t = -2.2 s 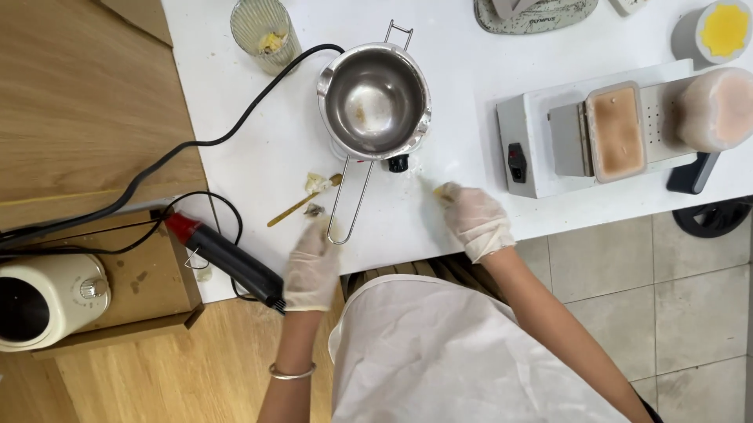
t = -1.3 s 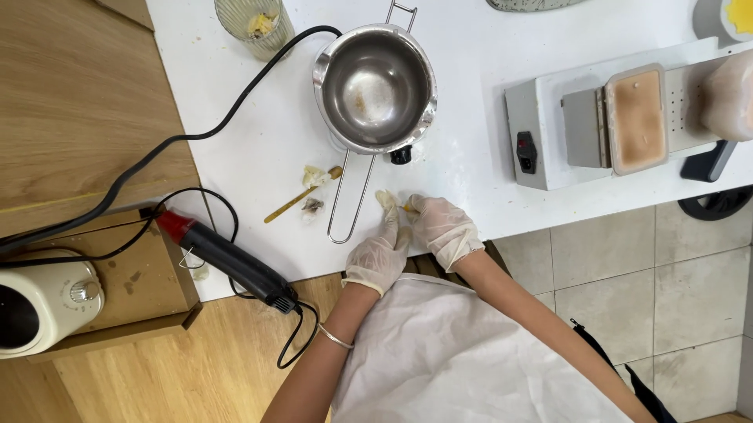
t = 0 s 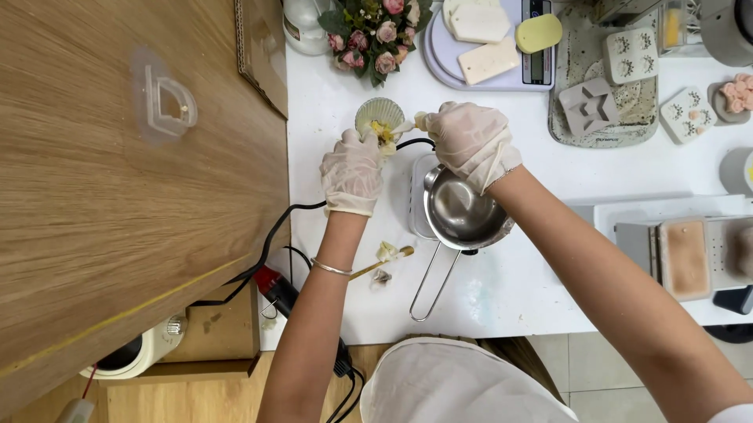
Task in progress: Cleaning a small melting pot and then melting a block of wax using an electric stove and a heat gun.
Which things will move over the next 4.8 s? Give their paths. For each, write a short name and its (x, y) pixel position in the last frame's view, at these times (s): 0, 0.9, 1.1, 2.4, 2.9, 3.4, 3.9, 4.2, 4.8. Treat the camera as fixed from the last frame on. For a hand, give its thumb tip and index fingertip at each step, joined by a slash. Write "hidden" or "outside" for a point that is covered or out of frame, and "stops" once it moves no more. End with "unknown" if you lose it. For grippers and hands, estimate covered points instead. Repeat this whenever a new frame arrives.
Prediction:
yellow-handled scraper tool: (424, 122) (413, 92) (414, 93) (414, 93) (411, 89) (416, 94) (398, 96) (402, 102) (419, 96)
left hand: (368, 160)/(366, 135) (362, 147)/(368, 122) (402, 144)/(367, 119) (407, 126)/(373, 79) (405, 125)/(373, 79) (405, 129)/(372, 86) (399, 129)/(363, 84) stops
right hand: (435, 125)/(422, 121) (412, 90)/(409, 87) (419, 88)/(413, 89) (427, 95)/(408, 91) (423, 92)/(409, 86) (428, 93)/(416, 93) (408, 99)/(402, 89) (415, 101)/(405, 95) (429, 101)/(418, 93)

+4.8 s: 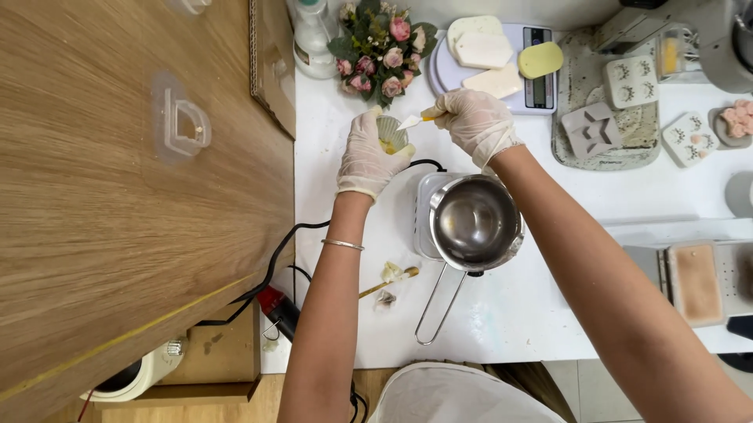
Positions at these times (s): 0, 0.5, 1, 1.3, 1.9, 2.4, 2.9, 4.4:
yellow-handled scraper tool: (431, 118) (482, 136) (569, 275) (543, 319) (445, 234) (416, 182) (420, 175) (575, 270)
left hand: (412, 150)/(378, 107) (423, 153)/(366, 89) (474, 246)/(462, 211) (541, 301)/(547, 270) (428, 202)/(434, 194) (376, 150)/(379, 141) (371, 155)/(363, 155) (359, 143)/(356, 145)
right hand: (439, 122)/(429, 114) (490, 135)/(476, 139) (581, 281)/(563, 273) (550, 329)/(539, 323) (450, 246)/(443, 237) (421, 184)/(414, 187) (421, 179)/(410, 176) (579, 278)/(559, 268)

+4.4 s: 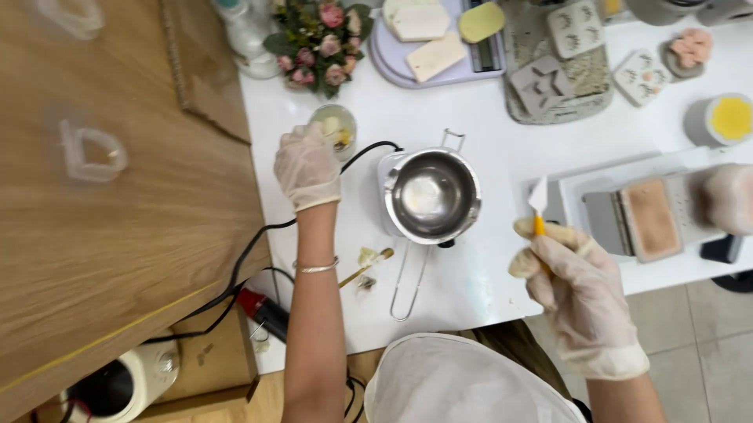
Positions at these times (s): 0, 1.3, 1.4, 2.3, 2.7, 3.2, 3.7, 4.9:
yellow-handled scraper tool: (540, 230) (548, 175) (490, 128) (387, 118) (389, 130) (390, 144) (391, 142) (351, 124)
ribbed glass cup with wax scraps: (334, 130) (358, 251) (356, 258) (350, 236) (367, 228) stops
left hand: (319, 135)/(317, 137) (386, 271)/(331, 226) (378, 277)/(329, 234) (382, 252)/(317, 207) (333, 157)/(313, 145) (374, 162)/(343, 126) (372, 155)/(326, 124) (320, 202)/(304, 204)
right hand: (544, 237)/(525, 231) (558, 184)/(544, 176) (499, 140)/(491, 133) (404, 110)/(385, 116) (398, 127)/(386, 129) (402, 138)/(388, 142) (405, 140)/(388, 141) (357, 121)/(346, 118)

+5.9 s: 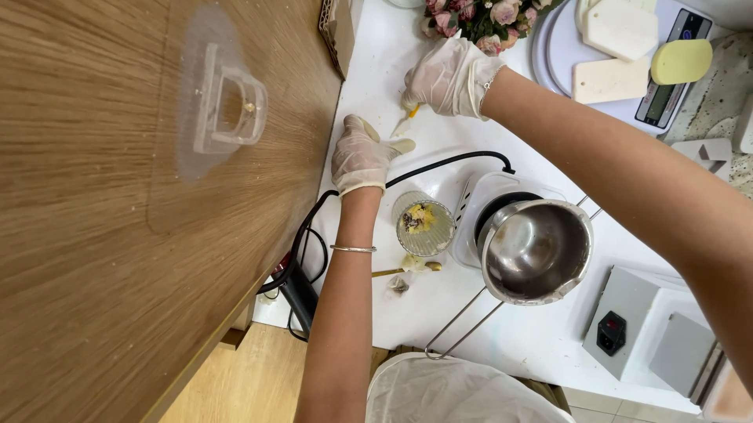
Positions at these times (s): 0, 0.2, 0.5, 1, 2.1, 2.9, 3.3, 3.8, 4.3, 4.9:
yellow-handled scraper tool: (412, 113) (415, 122) (431, 125) (433, 197) (625, 296) (560, 382) (544, 303) (547, 312) (550, 322) (550, 322)
long gold spoon: (398, 271) (398, 271) (398, 271) (398, 271) (398, 271) (390, 302) (414, 398) outside (508, 401) (476, 316)
left hand: (414, 149)/(363, 131) (411, 146)/(365, 134) (412, 148)/(367, 142) (410, 240)/(389, 227) (393, 302)/(377, 266) (371, 285)/(356, 277) (384, 359)/(380, 335) outside/(507, 399) (462, 311)/(453, 274) (454, 264)/(467, 252)
right hand: (427, 97)/(404, 103) (432, 114)/(405, 116) (451, 122)/(424, 120) (461, 199)/(433, 187) (636, 341)/(632, 314) (566, 403)/(566, 378) (550, 319)/(548, 292) (533, 407)/(491, 393) (485, 338)/(466, 363) (464, 310)/(446, 287)

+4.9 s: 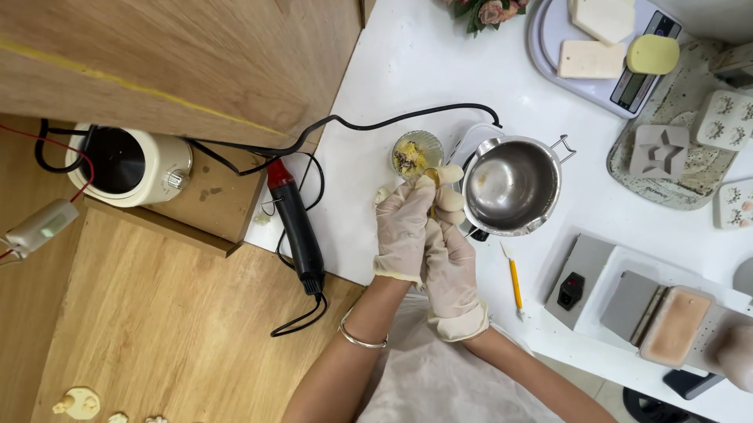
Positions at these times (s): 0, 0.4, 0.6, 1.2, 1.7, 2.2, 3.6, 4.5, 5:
long gold spoon: (433, 200) (433, 193) (437, 191) (450, 187) (446, 192) (441, 193) (431, 196) (435, 199) (424, 216)
left hand: (429, 181)/(443, 175) (428, 172)/(445, 171) (429, 168)/(447, 175) (418, 169)/(431, 163) (425, 165)/(441, 159) (434, 172)/(441, 159) (420, 159)/(437, 167) (371, 168)/(407, 179) (345, 187)/(364, 182)
right hand: (430, 229)/(419, 211) (432, 222)/(417, 210) (432, 217)/(415, 211) (448, 201)/(426, 217) (440, 212)/(426, 209) (437, 219)/(433, 200) (435, 225)/(431, 206) (445, 216)/(446, 200) (431, 212)/(444, 247)

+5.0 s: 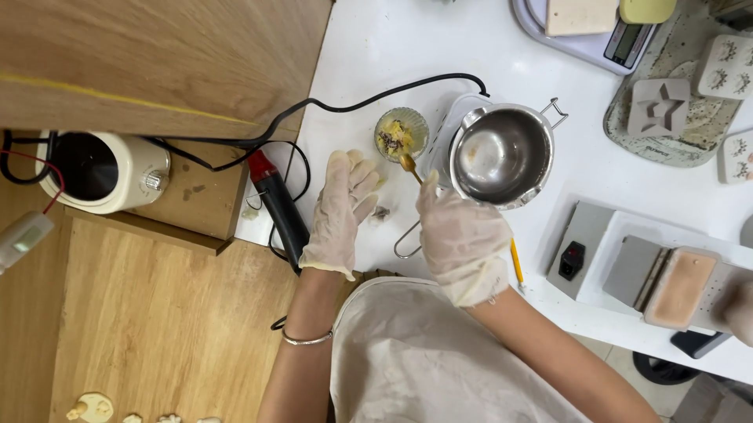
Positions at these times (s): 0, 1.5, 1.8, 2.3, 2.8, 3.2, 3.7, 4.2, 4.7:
yellow-handled scraper tool: (515, 258) (515, 258) (501, 240) (497, 252) (470, 227) (462, 236) (457, 240) (456, 247) (455, 248)
long gold spoon: (421, 183) (398, 214) (408, 214) stops
left hand: (334, 160)/(355, 154) (390, 243)/(359, 198) (410, 251)/(382, 188) (390, 196)/(378, 176) (435, 259)/(416, 249) (441, 254)/(416, 246) stops
right hand: (428, 180)/(443, 216) (513, 294)/(526, 270) (503, 256)/(518, 232) (498, 270)/(503, 261) (485, 234)/(479, 225) (478, 241)/(469, 230) (465, 247)/(459, 232) (473, 249)/(459, 240) (468, 253)/(460, 240)

